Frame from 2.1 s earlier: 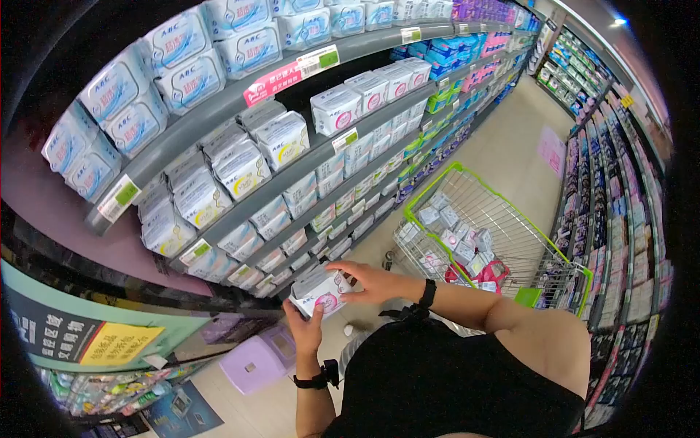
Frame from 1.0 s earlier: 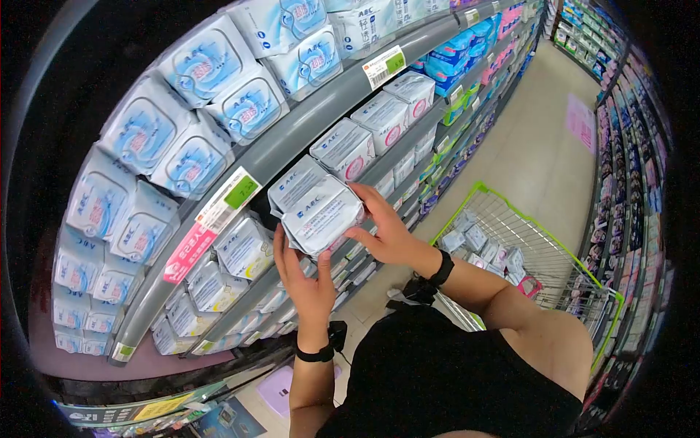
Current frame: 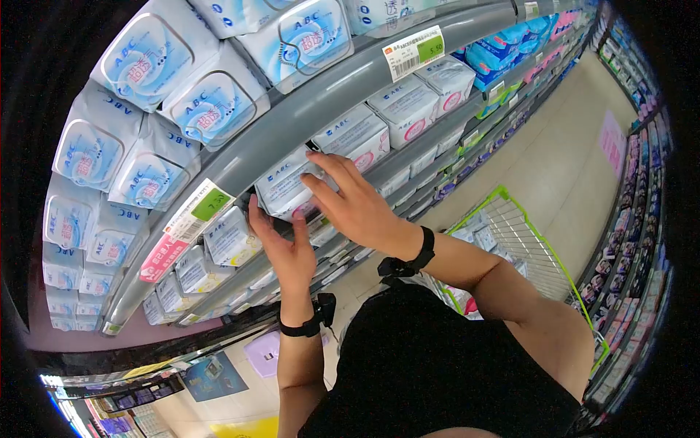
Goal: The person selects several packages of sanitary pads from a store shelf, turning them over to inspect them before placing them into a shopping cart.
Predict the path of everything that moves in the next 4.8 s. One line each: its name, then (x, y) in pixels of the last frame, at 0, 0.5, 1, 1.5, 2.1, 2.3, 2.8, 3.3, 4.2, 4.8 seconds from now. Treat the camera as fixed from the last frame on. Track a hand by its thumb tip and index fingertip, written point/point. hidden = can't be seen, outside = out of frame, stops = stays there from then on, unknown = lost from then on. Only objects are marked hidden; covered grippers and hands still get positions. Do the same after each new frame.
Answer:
white ABC pad pack with pink circle: (289, 184) (277, 194) (279, 194) (297, 192) (298, 185) stops
white ABC pad pack with pink circle: (453, 291) (453, 291) (453, 291) (453, 291) (453, 291) (453, 291) (453, 291) (453, 291) (451, 288) (494, 288)
left hand: (298, 214)/(255, 195) (303, 218)/(251, 198) (306, 209)/(254, 190) (308, 203)/(270, 191) (344, 257)/(331, 248) (372, 279)/(371, 273) (431, 343)/(439, 336) (451, 321)/(458, 295) (454, 320)/(456, 301) (450, 305)/(459, 287)
right hand: (320, 203)/(309, 176) (274, 214)/(257, 158) (274, 216)/(262, 154) (279, 221)/(255, 151) (363, 252)/(361, 233) (419, 273)/(422, 269) (440, 350)/(447, 344) (493, 305)/(491, 304) (446, 300)/(454, 287) (495, 305)/(500, 280)

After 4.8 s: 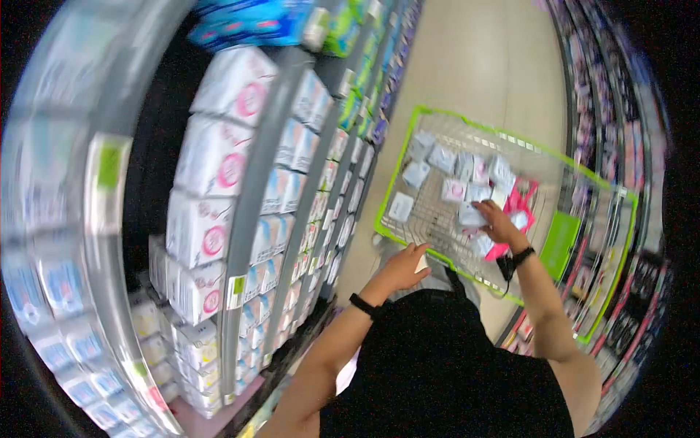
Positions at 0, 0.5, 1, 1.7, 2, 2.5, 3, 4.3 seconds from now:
white ABC pad pack with pink circle: (472, 215) (288, 267) (205, 278) (195, 262) (189, 251) (186, 238) (176, 249) hidden
white ABC pad pack with pink circle: (199, 228) (199, 228) (199, 228) (174, 228) hidden hidden hidden hidden
left hand: (427, 269)/(426, 244) (313, 278)/(264, 270) (247, 314)/(207, 312) (202, 306)/(183, 304) stops
right hand: (484, 230)/(474, 203) (325, 280)/(250, 285) (239, 276)/(176, 282) (220, 259)/(162, 259) (214, 250)/(160, 248) (208, 240)/(160, 236) (202, 279)/(142, 246) (158, 291)/(151, 275)

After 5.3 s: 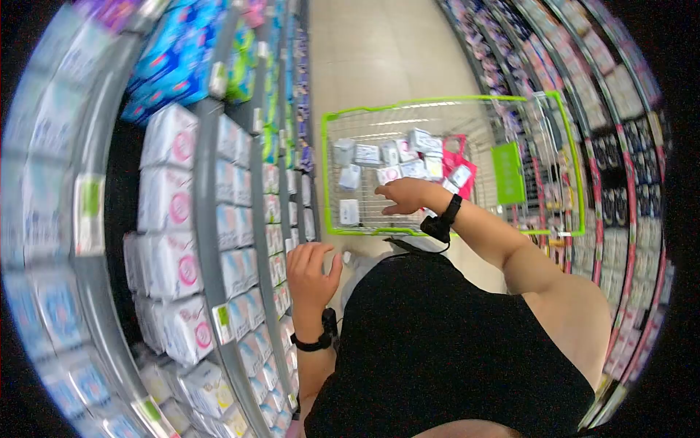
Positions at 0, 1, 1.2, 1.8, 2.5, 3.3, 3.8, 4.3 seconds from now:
white ABC pad pack with pink circle: (388, 174) (388, 174) (393, 180) (405, 149) (359, 168) (180, 212) (178, 209) (162, 207)
left hand: (337, 255)/(329, 249) (393, 181)/(387, 165) (389, 189)/(386, 169) (417, 158)/(399, 145) (375, 189)/(329, 174) (187, 282)/(142, 277) (188, 251)/(139, 246) (185, 265)/(143, 244)
right hand: (385, 213)/(378, 192) (447, 198)/(446, 197) (445, 198)/(444, 198) (416, 156)/(413, 157) (380, 173)/(357, 148) (191, 234)/(151, 208) (189, 228)/(154, 219) (170, 229)/(144, 221)

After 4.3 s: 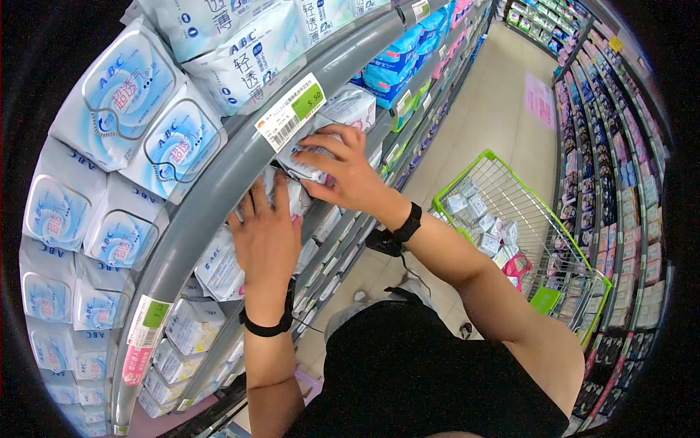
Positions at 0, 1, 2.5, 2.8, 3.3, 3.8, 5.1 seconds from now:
white ABC pad pack with pink circle: (481, 251) (481, 251) (481, 251) (481, 251) (481, 251) (505, 220) (487, 219)
white ABC pad pack with pink circle: (349, 109) (347, 101) (302, 101) (312, 106) stops
left hand: (293, 219)/(277, 173) (301, 219)/(281, 172) (304, 220)/(281, 173) (302, 212)/(273, 170) (426, 257)/(424, 248) (501, 222)/(500, 211) (493, 235)/(492, 218)
right hand: (311, 183)/(299, 158) (320, 135)/(325, 110) (314, 109)/(288, 95) (333, 111)/(307, 97) (467, 242)/(465, 236) (524, 207)/(524, 203) (506, 228)/(514, 217)

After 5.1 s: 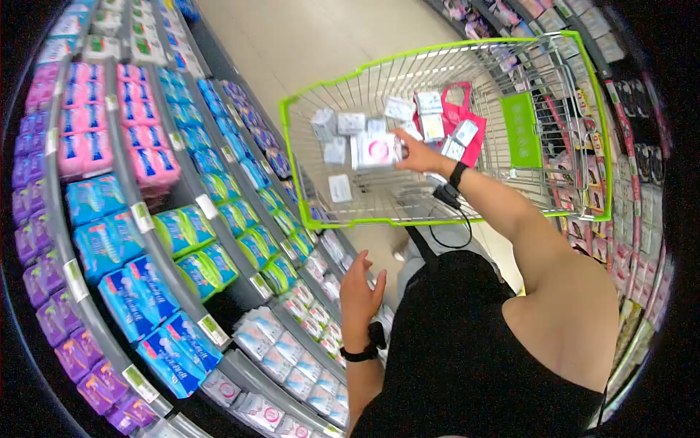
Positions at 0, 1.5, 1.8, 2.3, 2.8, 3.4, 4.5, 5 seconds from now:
white ABC pad pack with pink circle: (376, 150) (222, 404) (227, 395) (228, 389) stops
white ABC pad pack with pink circle: (406, 140) (406, 140) (406, 140) (406, 140) (406, 140) (406, 140) (376, 235) (363, 394)
left hand: (385, 276)/(365, 256) (346, 392)/(330, 396) (356, 388)/(339, 391) (358, 372)/(347, 371) (377, 331)/(367, 327) (379, 239)/(373, 233) (378, 326)/(364, 322) (363, 404)/(351, 399)
right hand: (398, 169)/(392, 138) (241, 416)/(217, 417) (240, 413)/(221, 402) (302, 325)/(288, 311) (355, 220)/(356, 194) (388, 170)/(393, 158) (367, 212)/(361, 231) (339, 381)/(346, 377)

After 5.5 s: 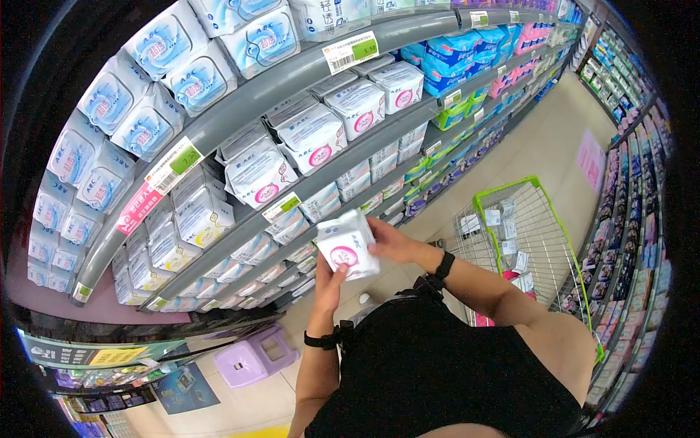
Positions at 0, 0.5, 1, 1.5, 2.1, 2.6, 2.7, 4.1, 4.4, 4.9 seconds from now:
white ABC pad pack with pink circle: (348, 245) (344, 238) (310, 185) (310, 303) (344, 296) (325, 296) (322, 292) (340, 113) (300, 114) (250, 137)
left hand: (343, 262)/(333, 242) (351, 262)/(328, 237) (302, 243)/(281, 223) (298, 181)/(274, 138) (300, 180)/(297, 138) (286, 177)/(291, 137) (285, 176)/(290, 136) (276, 181)/(252, 161) (291, 215)/(284, 211) (344, 267)/(339, 266)
right hand: (364, 247)/(353, 221) (365, 255)/(355, 211) (340, 207)/(321, 140) (350, 314)/(299, 257) (357, 306)/(336, 258) (342, 308)/(314, 263) (339, 305)/(309, 259) (363, 116)/(361, 72) (325, 103)/(319, 69) (265, 121)/(264, 106)

